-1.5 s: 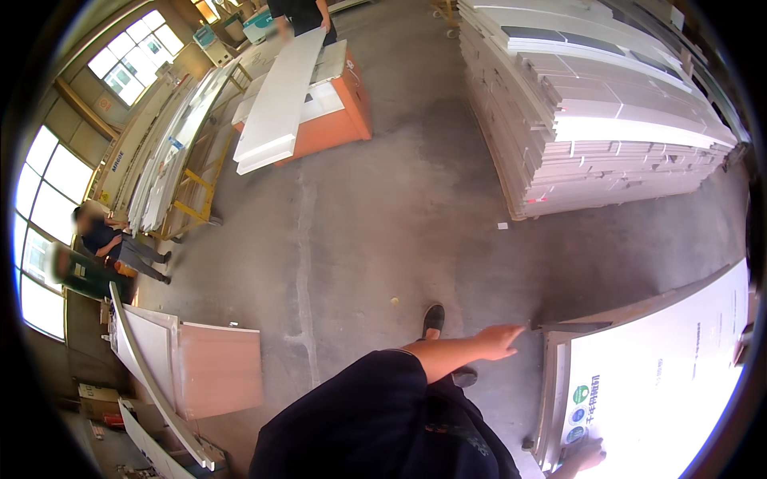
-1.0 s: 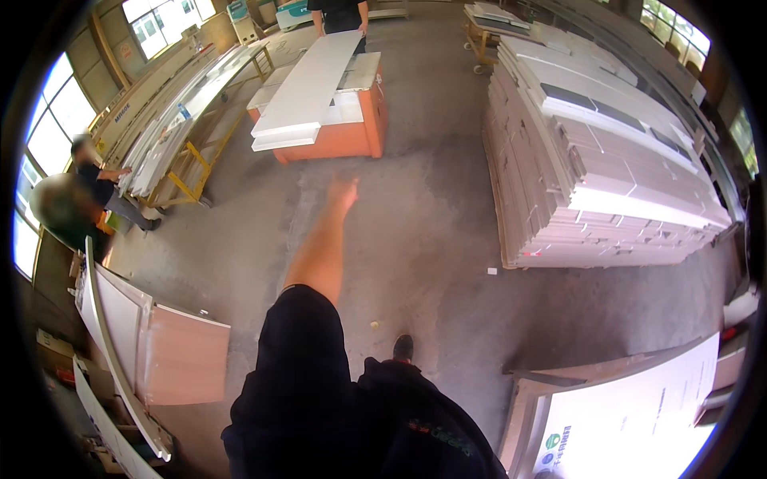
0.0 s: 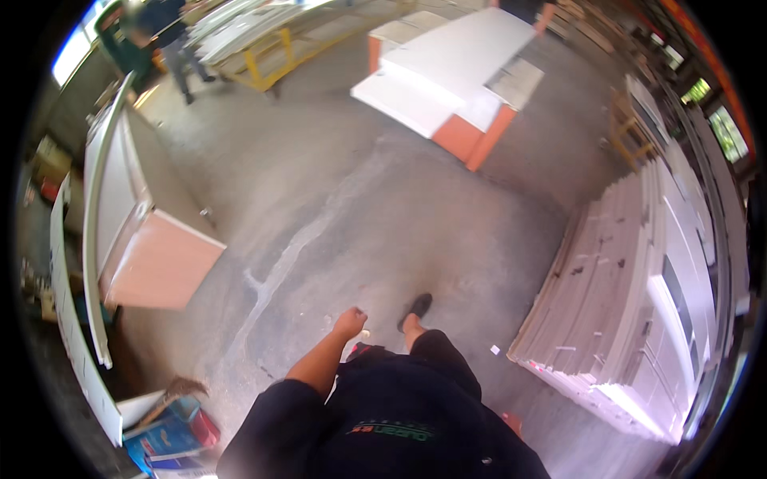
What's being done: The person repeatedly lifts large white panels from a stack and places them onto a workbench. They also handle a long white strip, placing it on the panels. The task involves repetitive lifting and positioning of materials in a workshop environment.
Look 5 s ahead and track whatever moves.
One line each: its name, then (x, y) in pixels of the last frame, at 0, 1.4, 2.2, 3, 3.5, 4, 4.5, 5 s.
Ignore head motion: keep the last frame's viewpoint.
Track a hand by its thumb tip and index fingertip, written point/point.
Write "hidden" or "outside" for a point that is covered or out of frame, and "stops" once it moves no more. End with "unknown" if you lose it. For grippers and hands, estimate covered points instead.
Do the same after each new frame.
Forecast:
long white panels with hinge holes: (405, 104) (417, 73) (439, 63) (434, 82) (442, 74) (446, 70) (459, 53) (454, 39)
left hand: (364, 315)/(360, 316) (378, 94)/(366, 101) (368, 92)/(359, 99) (372, 100)/(370, 113) (378, 91)/(375, 102) (377, 91)/(373, 103) (380, 84)/(372, 98) (373, 84)/(366, 97)
right hand: (502, 410)/(501, 411) (450, 132)/(457, 140) (428, 129)/(440, 139) (443, 134)/(447, 159) (443, 140)/(444, 161) (441, 144)/(440, 162) (446, 133)/(447, 157) (436, 88)/(441, 106)

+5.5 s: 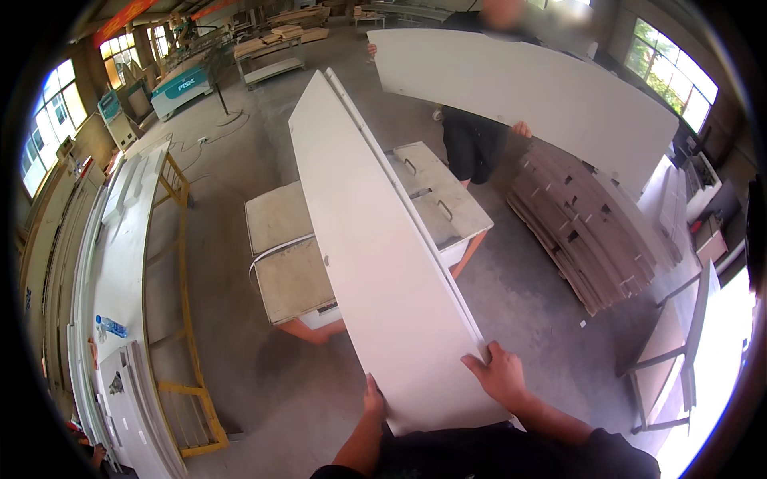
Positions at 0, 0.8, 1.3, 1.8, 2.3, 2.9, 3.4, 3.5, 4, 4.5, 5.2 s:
long white panels with hinge holes: (379, 254) (386, 255) (399, 239) (409, 229) (442, 247) (442, 256) (431, 236) (416, 238) (403, 233) (429, 243) (428, 264)
left hand: (368, 378)/(384, 377) (364, 379)/(379, 379) (366, 381)/(381, 392) (367, 383)/(374, 396) (368, 370)/(359, 369) (383, 351)/(368, 348) (382, 362)/(363, 356) (387, 358)/(366, 349) (392, 358)/(370, 351) (379, 364)/(366, 356) (364, 354)/(354, 348)
right hand: (467, 361)/(489, 360) (469, 361)/(490, 361) (485, 349)/(496, 353) (477, 353)/(479, 356) (478, 340)/(481, 342) (485, 335)/(488, 333) (493, 347)/(498, 340) (496, 346)/(502, 337) (500, 354)/(507, 343) (489, 361)/(498, 349) (490, 357)/(498, 351)

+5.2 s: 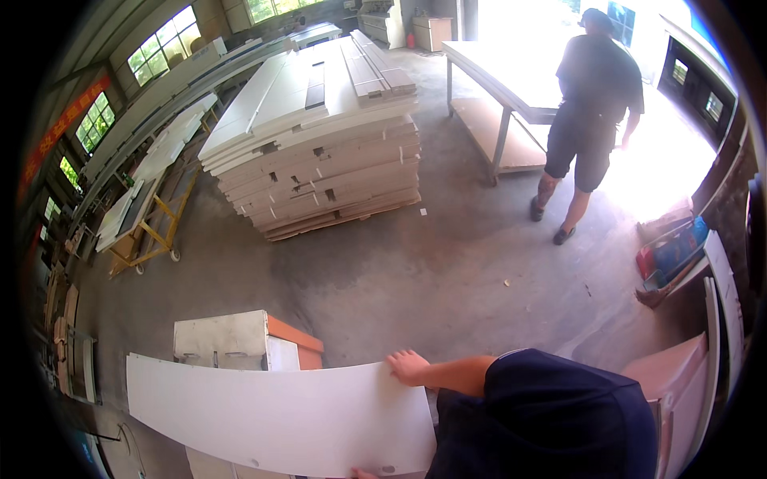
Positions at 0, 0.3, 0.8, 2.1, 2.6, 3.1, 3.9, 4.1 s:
long white panels with hinge holes: (270, 419) (270, 420) (271, 423) (285, 419) (299, 386) (166, 299) hidden hidden
left hand: (357, 467)/(351, 471) (354, 462)/(350, 464) (354, 464)/(356, 464) (374, 477)/outside (364, 409)/(352, 422) (392, 308)/(381, 305) (402, 265)/(398, 271) (410, 216)/(408, 220)
right hand: (393, 375)/(392, 363) (392, 374)/(389, 362) (397, 375)/(392, 360) (414, 368)/(409, 355) (513, 284)/(514, 286) (516, 295)/(516, 298) (511, 230)/(513, 234) (504, 187)/(505, 190)

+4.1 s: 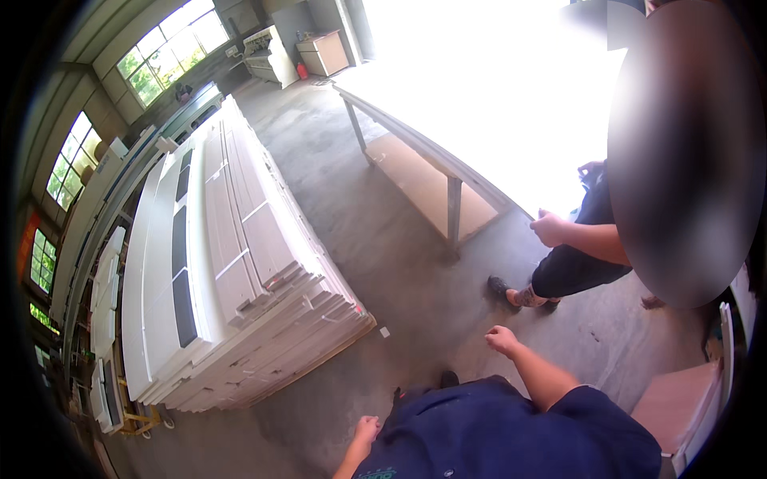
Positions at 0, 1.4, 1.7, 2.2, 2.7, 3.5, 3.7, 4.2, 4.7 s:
left hand: (377, 417)/(377, 419) (311, 218)/(310, 223) (312, 187)/(312, 192) (316, 106)/(319, 110) (315, 103)/(317, 106) (326, 105)/(326, 107) (327, 99)/(327, 102) (352, 85)/(353, 87) (364, 71)/(365, 74)
right hand: (486, 338)/(487, 337) (395, 183)/(397, 189) (400, 187)/(402, 192) (357, 159)/(359, 164) (364, 147)/(365, 149) (326, 124)/(327, 127) (322, 130)/(322, 133) (312, 122)/(311, 125) (319, 112)/(319, 114)

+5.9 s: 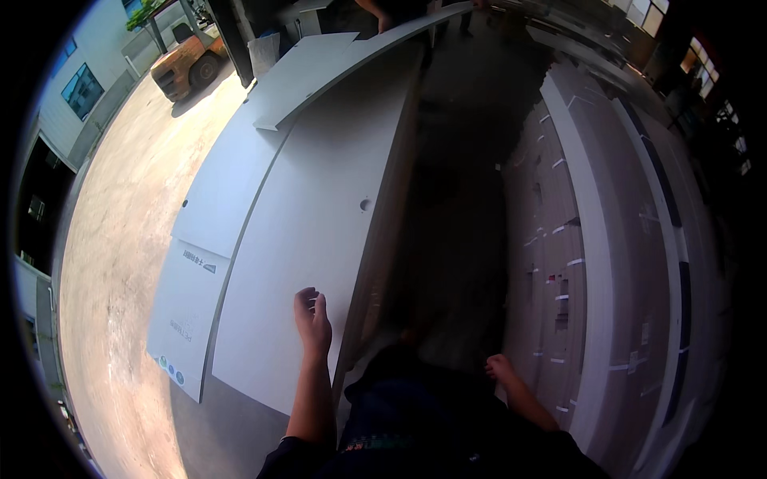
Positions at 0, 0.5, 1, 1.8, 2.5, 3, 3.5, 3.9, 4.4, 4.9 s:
left hand: (320, 297)/(315, 291) (349, 209)/(345, 205) (385, 143)/(381, 139) (455, 73)/(453, 73) (459, 46)/(458, 46) (474, 35)/(473, 36) (480, 27)/(480, 28) (480, 26)/(480, 28) (474, 14)/(473, 16) (495, 18)/(495, 20)
right hand: (488, 360)/(487, 361) (502, 310)/(500, 310) (498, 241)/(498, 242) (512, 193)/(511, 198) (498, 140)/(500, 145) (511, 102)/(510, 104) (509, 77)/(507, 79) (504, 75)/(502, 76) (509, 49)/(508, 52) (506, 51)/(504, 53)

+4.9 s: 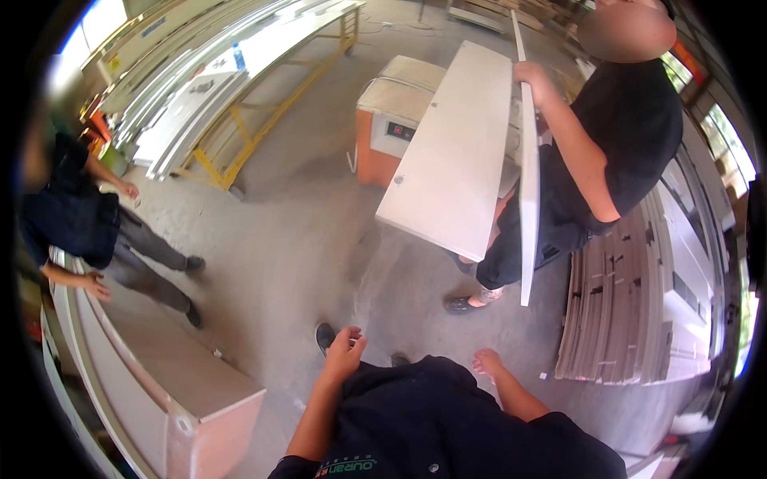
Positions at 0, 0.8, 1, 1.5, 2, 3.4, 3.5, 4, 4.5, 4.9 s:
left hand: (364, 341)/(358, 332) (285, 342)/(283, 343) (280, 332)/(278, 334) (317, 325)/(316, 325) (307, 317)/(305, 316) (319, 308)/(316, 309) (315, 310)/(311, 310) (318, 311)/(315, 312) (309, 313)/(306, 314) (311, 313)/(307, 314)
right hand: (476, 354)/(474, 356) (425, 407)/(424, 406) (403, 438)/(401, 438) (403, 434)/(402, 433) (396, 417)/(393, 417) (409, 407)/(407, 407) (409, 405)/(408, 404) (413, 407)/(417, 402) (410, 402)/(409, 401) (405, 405)/(404, 403)

